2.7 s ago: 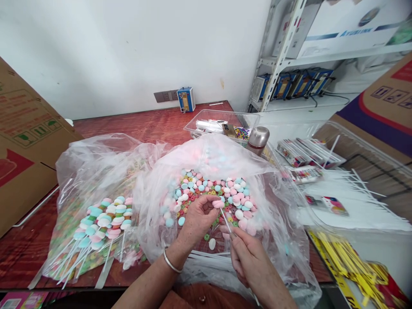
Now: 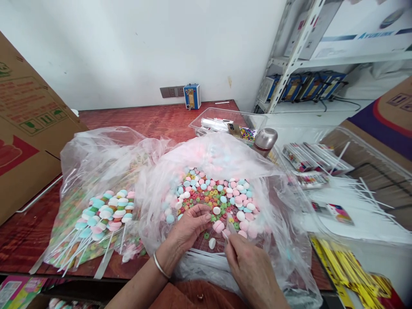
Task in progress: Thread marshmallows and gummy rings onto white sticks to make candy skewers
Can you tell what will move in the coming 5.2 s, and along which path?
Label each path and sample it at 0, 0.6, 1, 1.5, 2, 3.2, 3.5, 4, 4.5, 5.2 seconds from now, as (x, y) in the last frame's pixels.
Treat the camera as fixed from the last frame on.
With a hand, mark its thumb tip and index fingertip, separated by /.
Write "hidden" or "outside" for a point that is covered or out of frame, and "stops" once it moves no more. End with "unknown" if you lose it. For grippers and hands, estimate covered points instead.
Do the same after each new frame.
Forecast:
white stick: (223, 233) (233, 230) (256, 235) (266, 235) (273, 237) (265, 235) (265, 232) (266, 226) (252, 235) (247, 237)
pink marshmallow: (218, 227) (231, 225) (253, 229) (264, 228) (271, 228) (264, 227) (264, 224) (264, 214) (249, 228) (244, 229)
green gummy ring: (212, 218) (229, 218) (250, 221) (262, 220) (270, 220) (262, 220) (263, 216) (264, 206) (247, 220) (241, 221)
white and pink marshmallow: hidden hidden hidden hidden hidden hidden (241, 201) (249, 215) (234, 200) (234, 202)
left hand: (212, 215)/(210, 210) (224, 214)/(225, 212) (215, 212)/(218, 212) (227, 191)/(231, 188) (247, 203)/(249, 205) (240, 205)/(248, 200) (240, 202)/(243, 198) (255, 222)/(251, 213) (238, 205)/(233, 198) (235, 207)/(234, 199)
right hand: (231, 242)/(228, 248) (234, 232)/(227, 239) (252, 237)/(246, 239) (263, 236)/(253, 237) (270, 236)/(258, 233) (263, 236)/(253, 231) (262, 232)/(253, 229) (255, 221)/(251, 213) (252, 239)/(246, 249) (245, 236)/(237, 244)

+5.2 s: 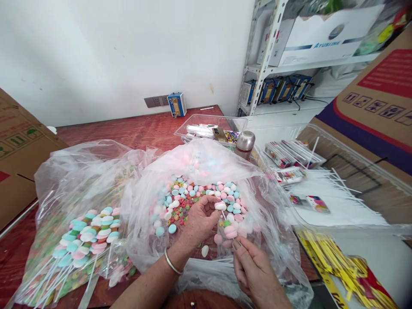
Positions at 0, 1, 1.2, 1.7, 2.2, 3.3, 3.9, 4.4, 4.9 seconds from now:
white stick: (234, 239) (235, 237) (228, 241) (227, 241) (223, 243) (229, 241) (221, 239) (225, 239) (241, 231)
pink marshmallow: (230, 232) (232, 230) (225, 238) (223, 237) (219, 238) (225, 236) (217, 233) (221, 233) (238, 225)
green gummy ring: (227, 224) (229, 224) (221, 232) (218, 232) (215, 234) (221, 230) (213, 227) (218, 229) (236, 220)
white and pink marshmallow: (220, 206) (227, 218) (216, 227) (215, 228) (210, 230) (217, 224) (210, 222) (216, 224) (234, 215)
small gummy ring: hidden hidden hidden hidden hidden (203, 216) (201, 211) (210, 218) (232, 210)
left hand: (222, 210)/(220, 203) (187, 215)/(194, 210) (188, 217)/(193, 216) (197, 221)/(200, 219) (202, 224)/(206, 222) (204, 218)/(206, 220) (206, 214)/(205, 209) (213, 216)/(219, 219) (217, 204)/(219, 202)
right hand: (231, 239)/(226, 248) (235, 239)/(233, 251) (231, 245)/(230, 257) (229, 245)/(231, 255) (226, 244)/(228, 255) (230, 244)/(228, 255) (226, 246)/(216, 237) (226, 244)/(221, 252) (240, 233)/(235, 242)

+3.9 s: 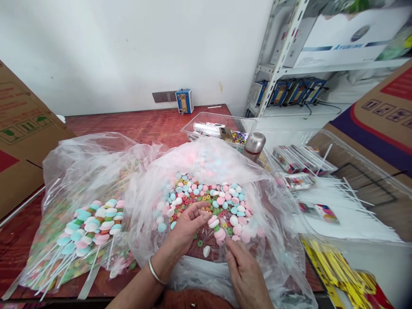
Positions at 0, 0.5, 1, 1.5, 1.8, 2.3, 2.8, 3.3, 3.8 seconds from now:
white stick: (223, 240) (227, 241) (245, 235) (243, 236) (242, 234) (245, 220) (240, 233) (235, 246) (233, 246)
pink marshmallow: (220, 234) (224, 235) (242, 228) (240, 229) (240, 228) (245, 210) (238, 225) (231, 240) (230, 239)
green gummy ring: (216, 228) (221, 230) (241, 223) (239, 223) (238, 222) (245, 204) (236, 218) (228, 232) (227, 231)
white and pink marshmallow: (213, 222) (219, 225) (239, 217) (237, 218) (236, 217) (245, 198) (235, 211) (225, 225) (224, 224)
small gummy ring: (205, 211) (214, 219) (237, 212) (236, 213) (235, 212) (244, 193) (233, 206) (222, 218) (221, 218)
pink and white marshmallow: hidden hidden hidden hidden (215, 194) (233, 216) (224, 213) (214, 204) (215, 206)
left hand: (211, 215)/(210, 210) (218, 217)/(223, 220) (221, 205)/(224, 203) (215, 196)/(219, 197) (218, 195)/(220, 197) (236, 222)/(231, 212) (229, 217)/(224, 212) (217, 209)/(213, 203) (217, 210)/(215, 204)
right hand: (229, 248)/(219, 238) (229, 247)/(223, 254) (245, 237)/(238, 245) (243, 238)/(237, 246) (241, 236)/(235, 242) (236, 218)/(231, 212) unknown

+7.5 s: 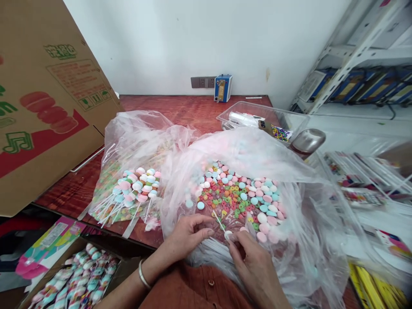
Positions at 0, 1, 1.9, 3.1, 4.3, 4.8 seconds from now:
white stick: (220, 223) (259, 223) (265, 221) (270, 207) (253, 212) (247, 207)
blue and white marshmallow: hidden hidden hidden (250, 200) (246, 195) (249, 213)
left hand: (213, 231)/(215, 226) (224, 217)/(232, 217) (248, 191)/(253, 192) (253, 193)/(252, 196) (248, 201)/(249, 192) (244, 216)/(255, 210)
right hand: (231, 240)/(232, 249) (265, 228)/(256, 224) (275, 238)/(269, 234) (258, 202)/(253, 207) (257, 222)/(248, 230) (252, 220)/(243, 225)

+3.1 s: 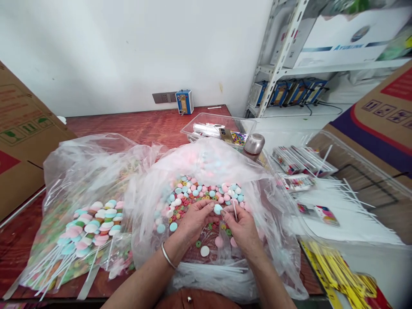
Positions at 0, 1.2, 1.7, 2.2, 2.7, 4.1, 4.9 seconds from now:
white stick: (235, 211) (221, 220) (217, 216) (236, 224) hidden (232, 217) (258, 233)
blue and white marshmallow: (218, 209) (215, 205) (219, 222) (234, 219) hidden (236, 227) (256, 226)
green gummy ring: hidden hidden hidden hidden hidden (234, 223) (254, 220)
left hand: (217, 203)/(219, 204) (216, 210)/(217, 200) (215, 227)/(224, 218) (222, 208)/(221, 212) (217, 207)/(220, 210) (235, 218)/(234, 225) (227, 200)/(229, 202)
right hand: (224, 209)/(222, 214) (225, 230)/(220, 240) (223, 229)/(217, 236) (239, 233)/(239, 239) (238, 227)/(236, 233) (240, 234)/(233, 243) (257, 235)/(256, 248)

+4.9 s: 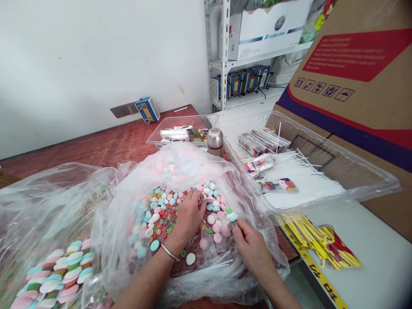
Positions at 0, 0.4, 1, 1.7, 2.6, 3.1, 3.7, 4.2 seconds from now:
white stick: (235, 222) (235, 222) (232, 211) (233, 214) (219, 231) (218, 231) (219, 232) (216, 224)
blue and white marshmallow: (232, 216) (231, 216) (230, 201) (232, 201) (215, 224) (215, 224) (215, 224) (212, 219)
green gummy ring: (230, 211) (228, 212) (228, 196) (230, 195) (211, 218) (212, 216) (212, 217) (210, 214)
pink and white marshmallow: hidden (206, 194) (209, 196) (218, 209) (201, 200) (206, 203) (207, 206) (208, 209)
left hand: (203, 199)/(205, 201) (210, 201)/(211, 200) (217, 205)/(214, 201) (219, 210)/(220, 205) (202, 198)/(202, 196) (207, 204)/(208, 200) (207, 208)/(209, 202) (206, 213)/(210, 207)
right hand: (234, 224)/(236, 237) (232, 225)/(235, 238) (223, 214)/(221, 211) (220, 211)/(221, 205) (220, 237)/(218, 250) (217, 233)/(219, 249) (218, 231)/(212, 237) (212, 226)/(213, 236)

